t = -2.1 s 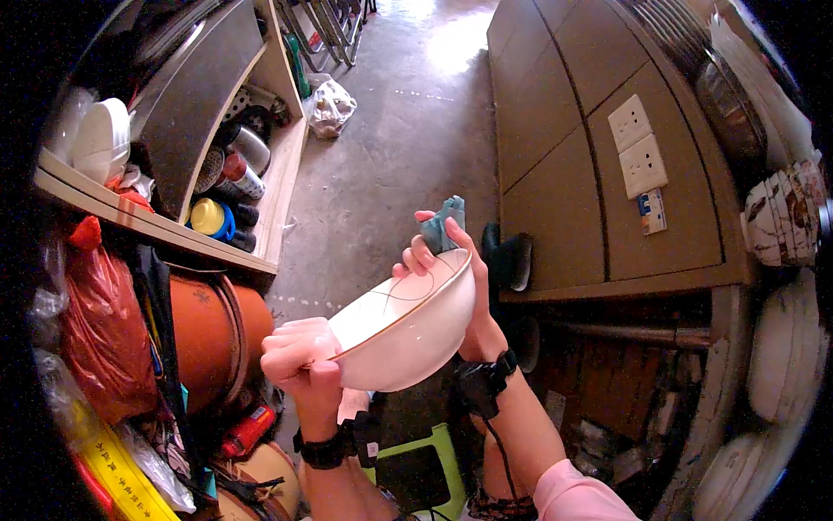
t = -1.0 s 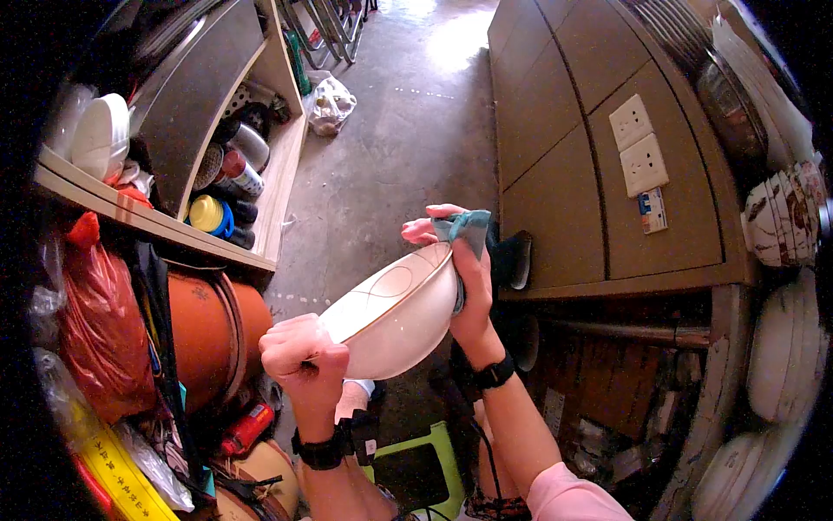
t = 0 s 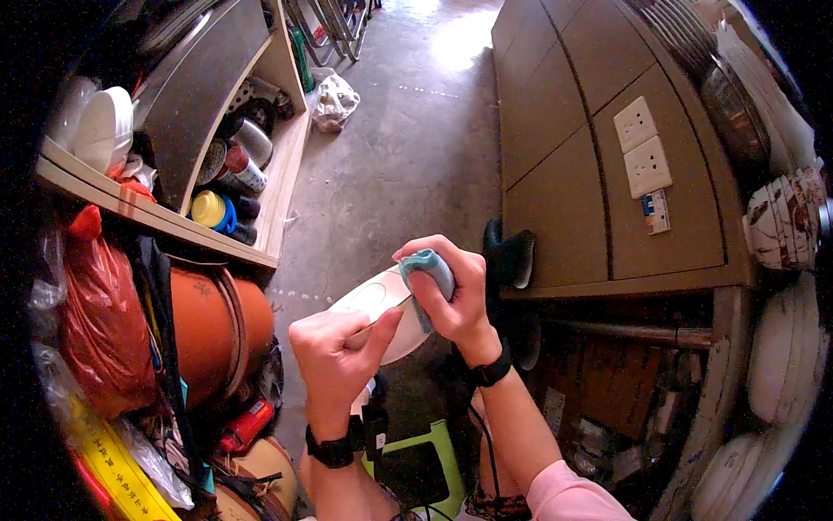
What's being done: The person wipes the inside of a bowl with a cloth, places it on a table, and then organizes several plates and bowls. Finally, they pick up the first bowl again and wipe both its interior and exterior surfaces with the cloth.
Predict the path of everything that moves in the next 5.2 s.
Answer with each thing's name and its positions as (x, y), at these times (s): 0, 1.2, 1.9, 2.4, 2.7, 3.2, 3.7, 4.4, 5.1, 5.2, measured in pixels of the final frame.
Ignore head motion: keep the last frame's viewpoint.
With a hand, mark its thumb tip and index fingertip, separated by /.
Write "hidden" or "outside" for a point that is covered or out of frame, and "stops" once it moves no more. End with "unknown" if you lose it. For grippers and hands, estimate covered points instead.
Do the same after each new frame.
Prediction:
white floral ceramic bowl: (384, 313) (459, 326) (435, 320) (415, 312) (413, 312) (408, 309) (394, 313) (401, 320) (438, 324) (433, 314)
teal cleaning cloth: (428, 274) (507, 236) (449, 233) (456, 220) (465, 216) (476, 222) (459, 254) (465, 279) (502, 226) (490, 225)
left hand: (398, 306)/(365, 324) (360, 370)/(381, 331) (350, 368)/(342, 329) (321, 361)/(320, 339) (320, 353)/(318, 333) (347, 326)/(329, 324) (375, 316)/(344, 338) (399, 310)/(368, 329) (308, 335)/(365, 332) (337, 343)/(359, 331)
right hand: (402, 269)/(403, 253) (517, 225)/(500, 227) (458, 226)/(435, 218) (472, 210)/(431, 208) (482, 211)/(437, 202) (472, 218)/(443, 202) (430, 249)/(431, 225) (429, 267)/(432, 256) (515, 217)/(488, 220) (502, 220)/(475, 214)

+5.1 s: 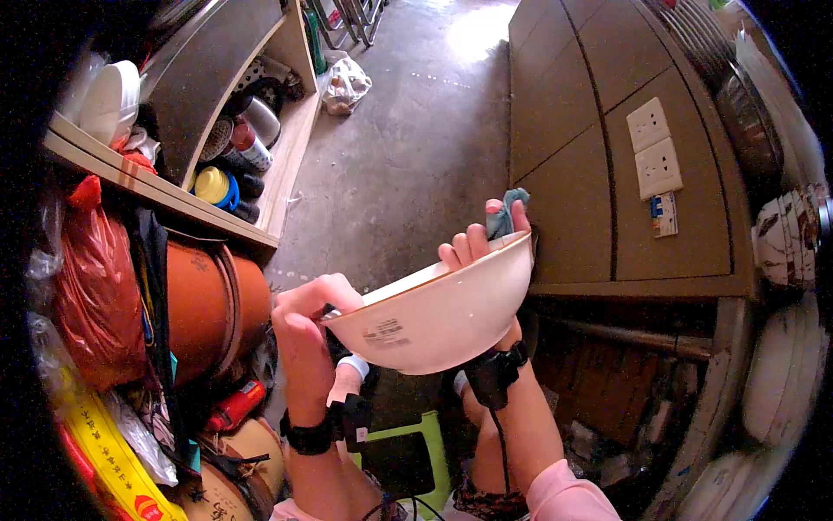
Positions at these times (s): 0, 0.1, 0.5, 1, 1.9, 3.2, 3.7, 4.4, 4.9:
white floral ceramic bowl: (432, 310) (427, 299) (406, 309) (392, 297) (371, 287) (290, 247) (310, 246) (333, 248) (339, 248)
teal cleaning cloth: (506, 214) (493, 212) (462, 211) (465, 202) (431, 238) (399, 230) (371, 271) (378, 287) (385, 276)
left hand: (291, 310)/(355, 313) (320, 320)/(349, 312) (317, 331)/(317, 335) (344, 307)/(319, 330) (391, 282)/(349, 309) (214, 259)/(245, 248) (245, 257)/(280, 275) (275, 247)/(302, 273) (289, 243)/(308, 269)
right hand: (520, 205)/(492, 206) (506, 208)/(479, 199) (473, 202)/(439, 203) (475, 198)/(436, 188) (402, 228)/(406, 210) (384, 245)/(384, 234) (363, 275)/(374, 285) (366, 293)/(380, 294) (370, 283)/(377, 285)

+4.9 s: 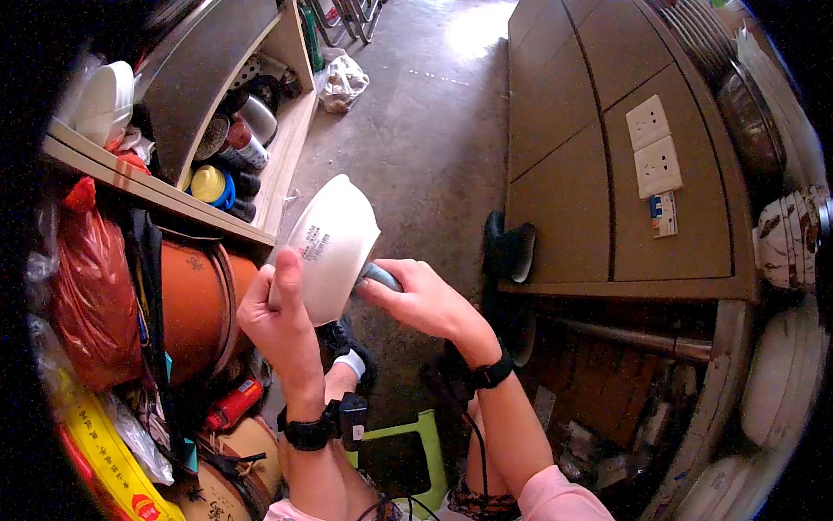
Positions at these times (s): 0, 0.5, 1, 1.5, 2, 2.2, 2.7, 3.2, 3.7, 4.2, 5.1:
white floral ceramic bowl: (329, 249) (341, 256) (338, 262) (341, 236) (344, 244) (337, 246) (361, 263) (386, 275) (377, 268) (372, 265) (378, 274)
teal cleaning cloth: (377, 276) (435, 246) (424, 259) (449, 193) (437, 196) (427, 199) (440, 204) (413, 206) (357, 246) (385, 214) (387, 213)
left hand: (278, 244)/(299, 270) (384, 308)/(337, 333) (383, 313)/(343, 336) (398, 328)/(321, 285) (247, 243)/(291, 219) (248, 247)/(287, 225) (291, 245)/(306, 217) (348, 251)/(347, 220) (335, 249)/(331, 219) (322, 245)/(321, 218) (349, 252)/(343, 219)
right hand: (362, 283)/(370, 286) (437, 204)/(404, 226) (413, 221)/(384, 222) (435, 229)/(408, 187) (435, 207)/(409, 198) (436, 196)/(417, 202) (434, 208)/(448, 172) (407, 220)/(418, 187) (369, 264)/(356, 230) (393, 228)/(396, 192) (384, 232)/(402, 196)

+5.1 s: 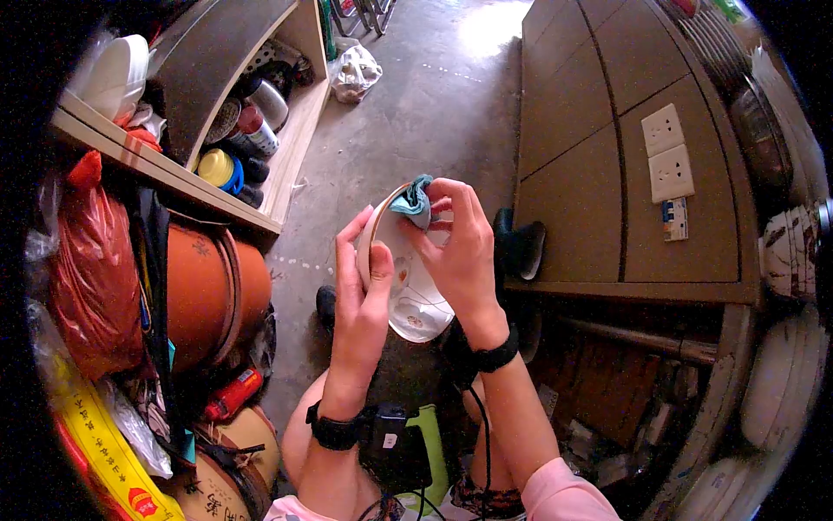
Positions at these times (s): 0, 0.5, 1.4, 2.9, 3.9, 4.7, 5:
white floral ceramic bowl: (406, 262) (398, 257) (354, 235) (389, 242) (394, 248) (387, 245) (401, 248)
teal cleaning cloth: (414, 202) (379, 244) (416, 220) (411, 207) (372, 243) (422, 230) (438, 206)
left hand: (380, 237)/(370, 204) (358, 232)/(350, 203) (292, 225)/(291, 196) (330, 224)/(332, 194) (342, 228)/(340, 198) (339, 226)/(333, 196) (356, 231)/(351, 196)
right hand: (409, 221)/(430, 185) (383, 260)/(372, 227) (416, 233)/(418, 209) (406, 224)/(408, 194) (370, 272)/(361, 233) (429, 238)/(436, 225) (438, 217)/(449, 202)

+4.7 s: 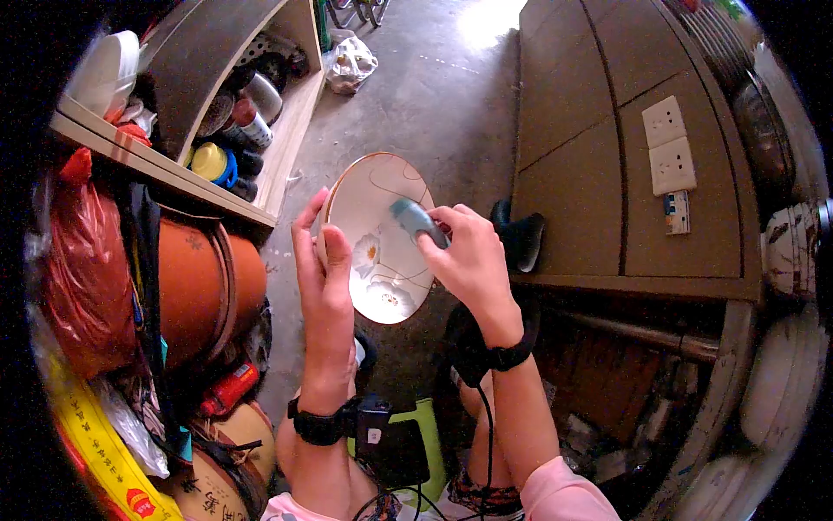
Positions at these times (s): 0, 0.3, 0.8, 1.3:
teal cleaning cloth: (416, 221) (433, 197) (429, 198) (434, 205)
left hand: (328, 217)/(324, 187) (346, 223)/(342, 186) stops
right hand: (423, 230)/(430, 216) (432, 208)/(445, 192) (424, 193)/(448, 188) (428, 198)/(454, 201)

